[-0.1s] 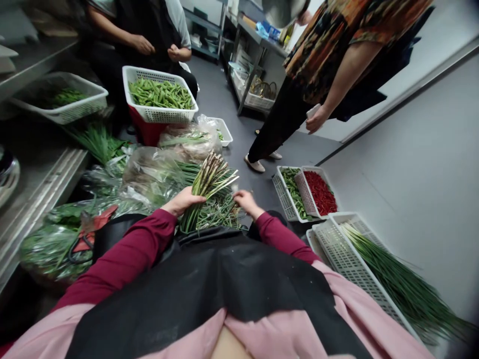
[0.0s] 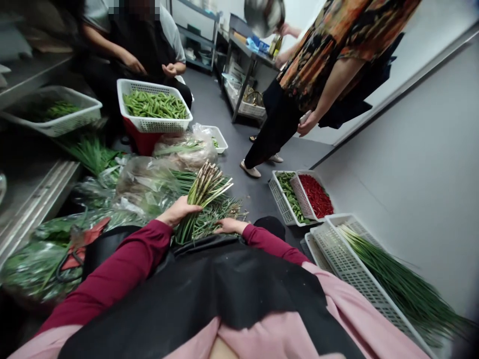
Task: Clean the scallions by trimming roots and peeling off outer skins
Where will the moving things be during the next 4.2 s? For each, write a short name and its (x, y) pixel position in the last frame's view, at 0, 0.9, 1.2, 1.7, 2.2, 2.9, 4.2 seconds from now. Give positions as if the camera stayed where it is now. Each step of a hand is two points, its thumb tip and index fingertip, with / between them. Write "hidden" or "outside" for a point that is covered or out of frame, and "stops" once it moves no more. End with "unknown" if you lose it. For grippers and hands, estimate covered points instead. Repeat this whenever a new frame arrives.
right hand: (213, 228)/(216, 224) (222, 194)/(224, 194) (212, 198)/(216, 200) (213, 198)/(218, 200) (211, 202)/(211, 202) (211, 203)/(216, 208) (214, 201)/(216, 200)

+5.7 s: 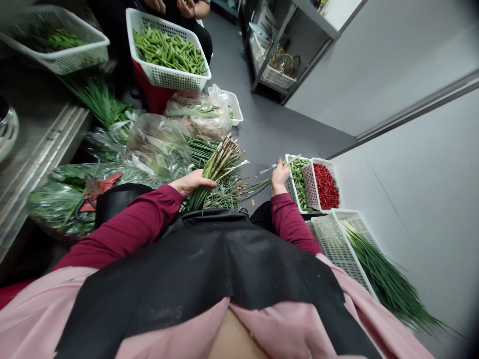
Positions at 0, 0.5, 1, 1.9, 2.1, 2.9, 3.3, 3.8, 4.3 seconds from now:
small bunch of peeled scallions: (269, 179) (245, 183) (256, 177) (239, 185) (240, 185) (249, 184) (240, 185) (239, 187) (261, 181)
left hand: (217, 186)/(215, 182) (219, 184)/(218, 181) (218, 180)/(220, 177) (223, 184)/(225, 175) (222, 184)/(224, 177) (219, 186)/(221, 178) stops
right hand: (275, 161)/(268, 163) (236, 171)/(237, 178) (253, 164)/(248, 166) (226, 180)/(229, 182) (230, 178)/(233, 180) (236, 175)/(238, 178) (227, 178)/(227, 178) (224, 181)/(225, 185) (262, 163)/(259, 172)

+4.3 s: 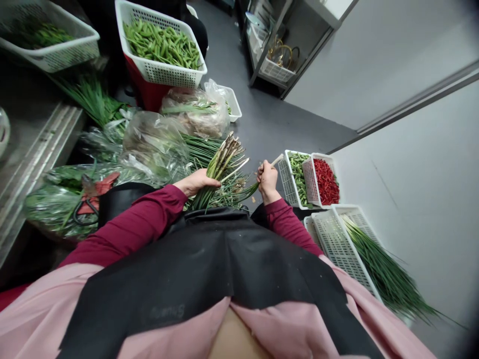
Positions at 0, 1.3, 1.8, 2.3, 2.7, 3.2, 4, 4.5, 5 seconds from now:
small bunch of peeled scallions: (261, 178) (255, 177) (255, 177) (255, 177) (254, 178) (254, 178) (261, 180) (247, 181) (244, 183)
right hand: (261, 160)/(259, 169) (250, 162)/(247, 164) (246, 163)/(243, 168) (247, 164)/(244, 165) (246, 165)/(243, 170) (246, 165)/(245, 167) (252, 168)/(252, 173) (242, 167)/(239, 171) (233, 172)/(235, 174)

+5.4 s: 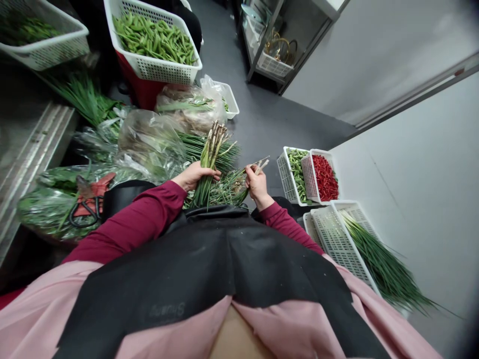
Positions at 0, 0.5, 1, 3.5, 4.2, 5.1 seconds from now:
small bunch of peeled scallions: (251, 178) (236, 181) (248, 178) hidden (239, 180) (245, 180)
left hand: (218, 174)/(218, 171) (225, 180)/(226, 172) (221, 183)/(219, 177) (224, 177)/(222, 171) (221, 179)/(218, 175) (217, 183)/(213, 178)
right hand: (245, 166)/(247, 170) (225, 171)/(228, 173) (242, 165)/(245, 165) unknown

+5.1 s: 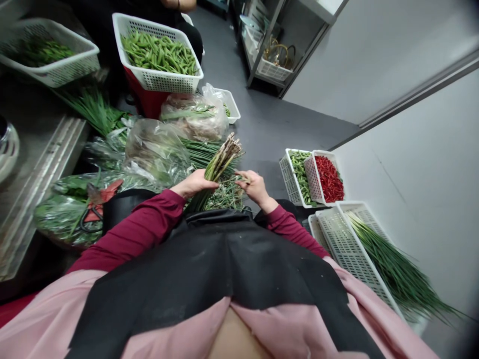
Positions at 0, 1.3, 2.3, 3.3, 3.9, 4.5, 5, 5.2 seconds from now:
small bunch of peeled scallions: (248, 183) (248, 177) (246, 181) (241, 183) (241, 184) (244, 186) (245, 186) (260, 181)
left hand: (220, 187)/(216, 182) (220, 187)/(216, 183) (224, 185)/(224, 181) (224, 184)/(225, 177) (226, 186)/(226, 179) (224, 187)/(226, 183) stops
right hand: (236, 180)/(237, 180) (237, 175)/(240, 177) (242, 165)/(240, 172) (230, 179)/(229, 175) (228, 176)/(233, 179) (233, 177)/(233, 187) (235, 177)/(235, 181) (257, 164)/(258, 172)

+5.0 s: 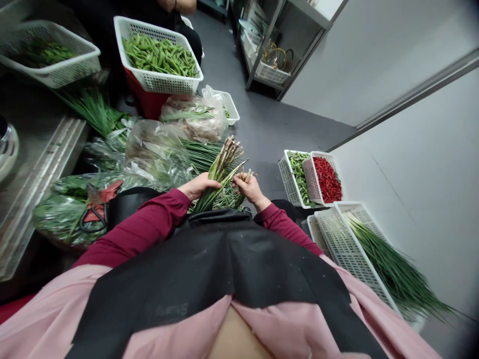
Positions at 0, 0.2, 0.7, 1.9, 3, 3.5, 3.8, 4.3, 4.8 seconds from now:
small bunch of peeled scallions: (244, 185) (260, 180) (245, 188) (241, 186) (246, 190) (243, 188) (246, 182) (238, 187) (238, 186)
right hand: (234, 177)/(235, 180) (256, 164)/(257, 172) (234, 178)/(238, 181) (231, 176)/(233, 177) (236, 181)/(239, 184) (236, 175)/(232, 178) (245, 165)/(241, 171) (223, 178)/(227, 182) (223, 183)/(227, 188)

